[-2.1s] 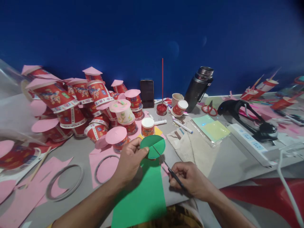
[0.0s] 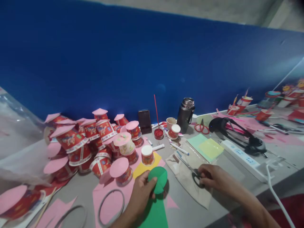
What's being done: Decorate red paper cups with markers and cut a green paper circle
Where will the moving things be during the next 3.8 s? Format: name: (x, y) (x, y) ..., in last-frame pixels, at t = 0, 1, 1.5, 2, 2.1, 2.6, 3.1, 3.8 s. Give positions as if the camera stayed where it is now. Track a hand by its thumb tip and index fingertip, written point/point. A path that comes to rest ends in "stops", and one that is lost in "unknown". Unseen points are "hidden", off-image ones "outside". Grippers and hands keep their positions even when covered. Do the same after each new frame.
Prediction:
green paper circle: (158, 179) hidden hidden (145, 169) (141, 166) (143, 175) (156, 177) (155, 178)
right hand: (202, 177)/(201, 177) (150, 126)/(146, 112) (151, 127)/(146, 113) (176, 152)/(178, 160) (180, 166)/(182, 175) (150, 190)/(156, 182) (164, 175)/(168, 175) (159, 171)/(163, 174)

